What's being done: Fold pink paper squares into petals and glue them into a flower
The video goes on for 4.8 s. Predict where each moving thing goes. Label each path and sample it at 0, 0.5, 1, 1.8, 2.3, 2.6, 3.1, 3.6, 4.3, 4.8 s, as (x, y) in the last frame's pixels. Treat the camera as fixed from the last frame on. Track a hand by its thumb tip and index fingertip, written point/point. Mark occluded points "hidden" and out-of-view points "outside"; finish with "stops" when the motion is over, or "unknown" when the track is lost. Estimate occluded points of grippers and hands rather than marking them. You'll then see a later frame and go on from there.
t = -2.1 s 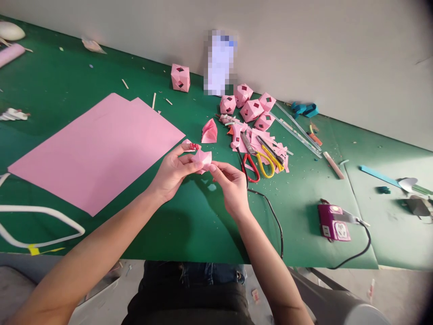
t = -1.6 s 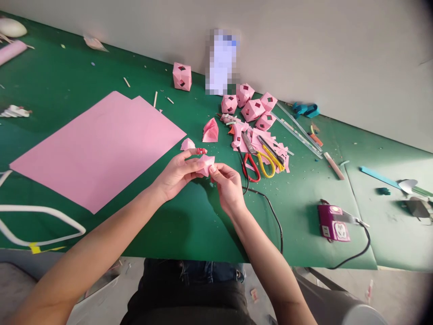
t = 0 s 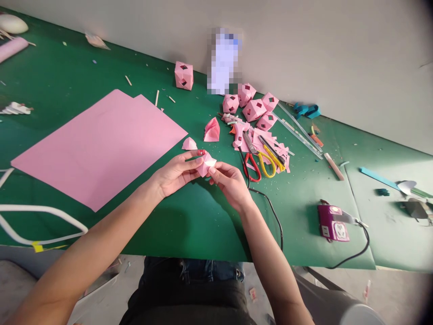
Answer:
left hand: (207, 158)/(205, 154) (206, 157)/(204, 153) (206, 158)/(203, 154) (205, 155)/(196, 146) (210, 161)/(201, 149) (211, 162)/(205, 152) (213, 168)/(203, 147) (211, 176)/(208, 150) (214, 179)/(211, 149) (213, 177)/(205, 144)
right hand: (208, 167)/(209, 172) (209, 165)/(212, 170) (208, 166)/(210, 170) (219, 159)/(219, 162) (207, 165)/(209, 166) (207, 167)/(211, 171) (215, 164)/(211, 158) (212, 167)/(210, 163) (210, 171)/(207, 174) (212, 167)/(212, 173)

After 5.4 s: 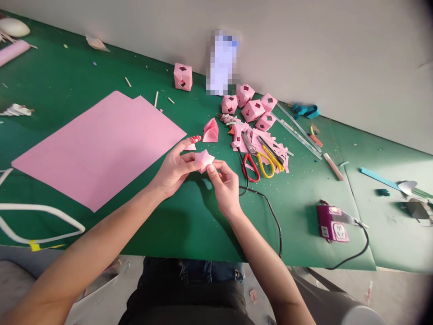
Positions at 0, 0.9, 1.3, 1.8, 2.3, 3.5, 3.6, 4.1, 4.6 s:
folded pink paper petal: (204, 161) (205, 167) (207, 169) (207, 169) (180, 164) hidden hidden hidden hidden
folded pink paper petal: (210, 125) (210, 125) (210, 125) (210, 125) (210, 125) (207, 163) stops
left hand: (207, 163)/(200, 141) (210, 175)/(205, 147) (211, 181)/(205, 142) (210, 168)/(202, 148) (183, 160)/(173, 147) (210, 163)/(201, 145) (209, 163)/(200, 142) (209, 158)/(203, 148) (209, 158)/(204, 150)
right hand: (207, 164)/(204, 172) (210, 168)/(210, 169) (212, 168)/(215, 175) (212, 166)/(214, 174) (216, 163)/(213, 166) (207, 158)/(212, 159) (207, 159)/(213, 159) (209, 164)/(207, 160) (213, 166)/(212, 171)

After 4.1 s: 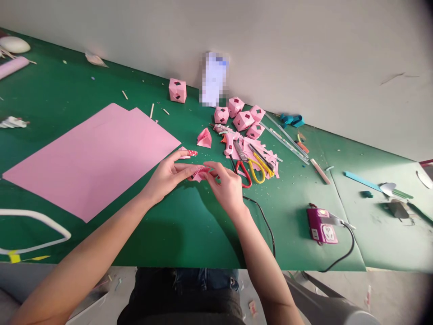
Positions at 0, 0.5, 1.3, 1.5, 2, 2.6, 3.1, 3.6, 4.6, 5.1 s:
folded pink paper petal: (200, 173) (200, 173) (194, 165) (194, 163) (197, 167) (198, 170) (197, 173) (193, 165) (199, 175) (198, 172)
left hand: (201, 166)/(196, 156) (201, 166)/(197, 158) (196, 165)/(190, 154) (196, 165)/(190, 154) (200, 171)/(195, 157) (204, 177)/(197, 159) (206, 181)/(199, 160) (201, 171)/(189, 153) (202, 186)/(200, 164) (201, 179)/(197, 157)
right hand: (202, 172)/(201, 167) (206, 174)/(206, 178) (199, 173)/(200, 174) (195, 174)/(198, 176) (200, 174)/(206, 167) (205, 169)/(206, 161) (204, 169)/(205, 175) (210, 168)/(209, 166) (206, 173)/(204, 182) (208, 167)/(204, 172)

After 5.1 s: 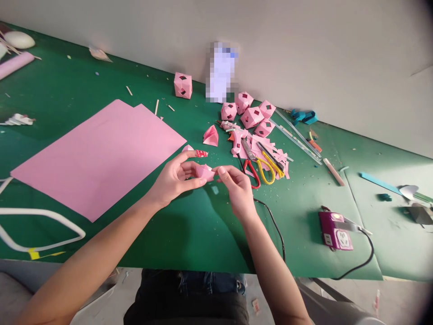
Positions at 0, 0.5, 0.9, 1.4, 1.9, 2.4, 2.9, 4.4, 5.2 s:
folded pink paper petal: (205, 172) (203, 171) (204, 173) (205, 189) (202, 175) (203, 178) (204, 171) (207, 178) (202, 168)
left hand: (209, 180)/(204, 156) (211, 179)/(199, 153) (210, 184)/(200, 149) (207, 200)/(211, 156) (208, 185)/(199, 147) (210, 191)/(202, 148) (211, 177)/(199, 151) (213, 189)/(202, 144) (211, 176)/(196, 142)
right hand: (216, 168)/(212, 173) (210, 173)/(207, 172) (212, 175)/(211, 173) (210, 190)/(213, 194) (216, 175)/(207, 180) (207, 176)/(208, 186) (208, 173)/(210, 181) (210, 179)/(211, 185) (213, 172)/(208, 167)

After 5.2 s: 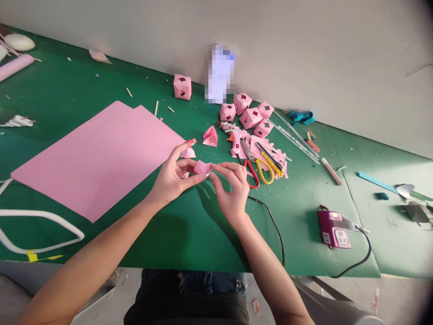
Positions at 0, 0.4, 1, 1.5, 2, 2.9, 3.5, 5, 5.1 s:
folded pink paper petal: (202, 168) (203, 176) (205, 178) (203, 187) (207, 179) (207, 166) (218, 164) (215, 169) (215, 169)
left hand: (211, 176)/(196, 143) (207, 186)/(204, 153) (207, 177)/(202, 158) (206, 184)/(202, 165) (208, 176)/(201, 156) (204, 164)/(195, 154) (196, 155)/(187, 149) unknown
right hand: (212, 172)/(208, 167) (205, 180)/(209, 182) (207, 181)/(210, 184) (204, 189)/(208, 191) (213, 174)/(212, 183) (205, 174)/(207, 178) (220, 166)/(219, 173) (217, 140)/(215, 142) (216, 141)/(214, 144)

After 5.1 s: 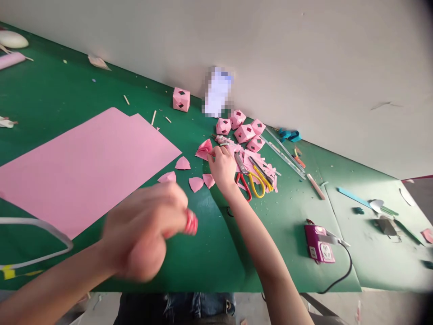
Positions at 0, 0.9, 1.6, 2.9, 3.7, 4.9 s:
folded pink paper square: (205, 149) (192, 166) (189, 166) (190, 172) (214, 182) (206, 190)
right hand: (211, 154)/(209, 157) (196, 167)/(197, 163) (186, 171)/(189, 161) (192, 170)/(189, 166) (215, 179)/(219, 182) (212, 191)/(205, 184)

